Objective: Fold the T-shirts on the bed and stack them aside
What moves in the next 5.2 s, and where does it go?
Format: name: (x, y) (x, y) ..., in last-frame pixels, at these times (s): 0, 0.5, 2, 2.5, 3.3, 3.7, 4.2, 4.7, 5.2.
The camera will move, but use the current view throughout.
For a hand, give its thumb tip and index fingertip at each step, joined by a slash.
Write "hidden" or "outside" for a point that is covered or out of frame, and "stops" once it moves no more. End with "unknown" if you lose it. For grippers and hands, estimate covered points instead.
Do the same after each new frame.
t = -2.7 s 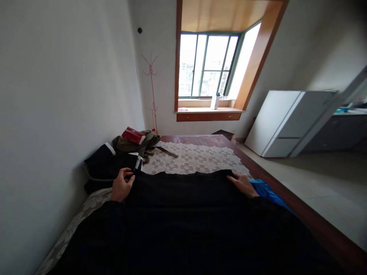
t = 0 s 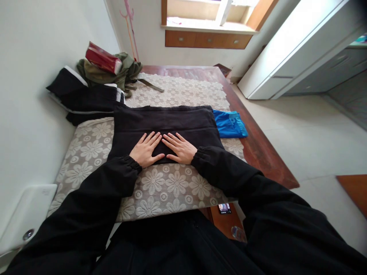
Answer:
left hand: (163, 154)/(162, 136) (138, 155)/(136, 139) (157, 134)/(155, 123) (156, 127)/(153, 118) (156, 127)/(153, 116) (145, 126)/(139, 116) (149, 125)/(145, 115) (157, 139)/(154, 126) (157, 150)/(153, 133)
right hand: (167, 157)/(162, 140) (197, 150)/(195, 135) (173, 139)/(172, 125) (169, 131)/(168, 120) (169, 130)/(169, 119) (184, 122)/(190, 113) (179, 124)/(181, 113) (181, 143)/(178, 128) (179, 150)/(177, 133)

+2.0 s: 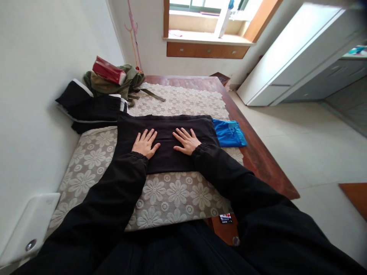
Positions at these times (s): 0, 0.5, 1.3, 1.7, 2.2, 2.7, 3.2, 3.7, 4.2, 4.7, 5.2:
left hand: (159, 143)/(156, 132) (158, 136)/(155, 127) (157, 137)/(155, 125) (147, 135)/(141, 125) (151, 134)/(147, 124) (158, 148)/(155, 135) (158, 159)/(155, 142) (164, 159)/(160, 141) (164, 158)/(160, 141) (164, 158)/(159, 141) (163, 158)/(156, 141)
right hand: (174, 147)/(173, 133) (170, 140)/(169, 129) (170, 139)/(170, 128) (185, 131)/(190, 122) (180, 133)/(181, 122) (181, 152)/(179, 137) (180, 158)/(177, 142) (175, 160)/(173, 143) (175, 159)/(173, 142) (177, 158)/(175, 142) (177, 158)/(177, 141)

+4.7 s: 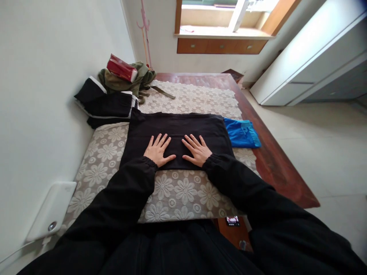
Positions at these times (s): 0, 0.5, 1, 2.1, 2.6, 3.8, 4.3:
left hand: (173, 156)/(168, 139) (171, 156)/(165, 139) (174, 165)/(171, 143) (175, 168)/(172, 144) (175, 169)/(172, 144) (163, 167)/(160, 142) (178, 142)/(172, 125)
right hand: (185, 157)/(184, 141) (186, 157)/(187, 140) (191, 164)/(190, 143) (177, 171)/(173, 149) (176, 170)/(173, 149) (191, 165)/(189, 145) (180, 141)/(178, 127)

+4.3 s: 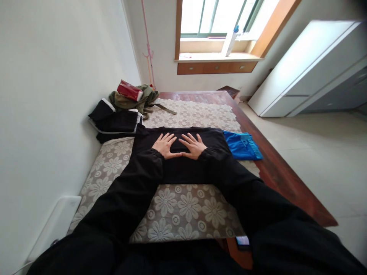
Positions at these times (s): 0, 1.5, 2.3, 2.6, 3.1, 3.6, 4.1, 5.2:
black T-shirt with chest logo: (180, 154) (180, 154) (180, 155) (180, 154) (180, 153) (179, 154) (179, 154) (176, 167)
left hand: (179, 155)/(174, 138) (158, 179)/(157, 156) (126, 187)/(128, 182) (126, 185)/(128, 182) (123, 182)/(128, 179) (125, 183)/(129, 176) (123, 177)/(126, 177) (125, 159)/(121, 155)
right hand: (182, 154)/(180, 140) (205, 176)/(203, 156) (241, 185)/(234, 179) (242, 180)/(236, 180) (242, 173)/(238, 173) (238, 177)/(236, 173) (239, 175)/(237, 173) (220, 149)/(223, 146)

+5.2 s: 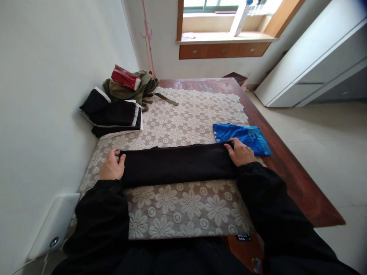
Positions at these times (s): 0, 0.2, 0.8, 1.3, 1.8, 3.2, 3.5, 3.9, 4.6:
left hand: (124, 156)/(119, 151) (148, 165)/(146, 152) (178, 178)/(175, 154) (181, 181)/(176, 151) (181, 182)/(176, 151) (162, 185)/(161, 153) (152, 182)/(150, 153) (140, 183)/(138, 153) (155, 177)/(149, 150)
right hand: (227, 145)/(229, 141) (205, 157)/(205, 146) (183, 177)/(177, 156) (180, 182)/(174, 156) (180, 184)/(174, 156) (197, 181)/(188, 157) (205, 182)/(197, 156) (213, 182)/(204, 155) (208, 182)/(199, 154)

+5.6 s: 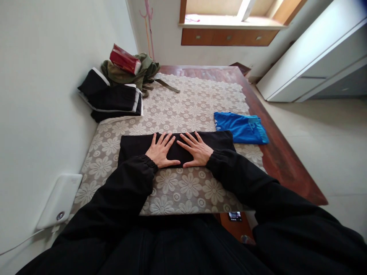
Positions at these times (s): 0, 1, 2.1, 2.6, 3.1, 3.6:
black T-shirt with chest logo: (177, 150) (175, 151) (174, 150) (166, 150) (165, 146) (201, 143)
left hand: (180, 162)/(176, 137) (131, 155)/(117, 146) (130, 151)/(127, 148) (121, 149)/(112, 142) (138, 136)/(123, 117) (187, 148)/(184, 134)
right hand: (183, 168)/(177, 142) (182, 167)/(177, 142) (182, 166)/(177, 142) (187, 144)/(180, 134) (205, 114)/(179, 126) (212, 136)/(212, 128)

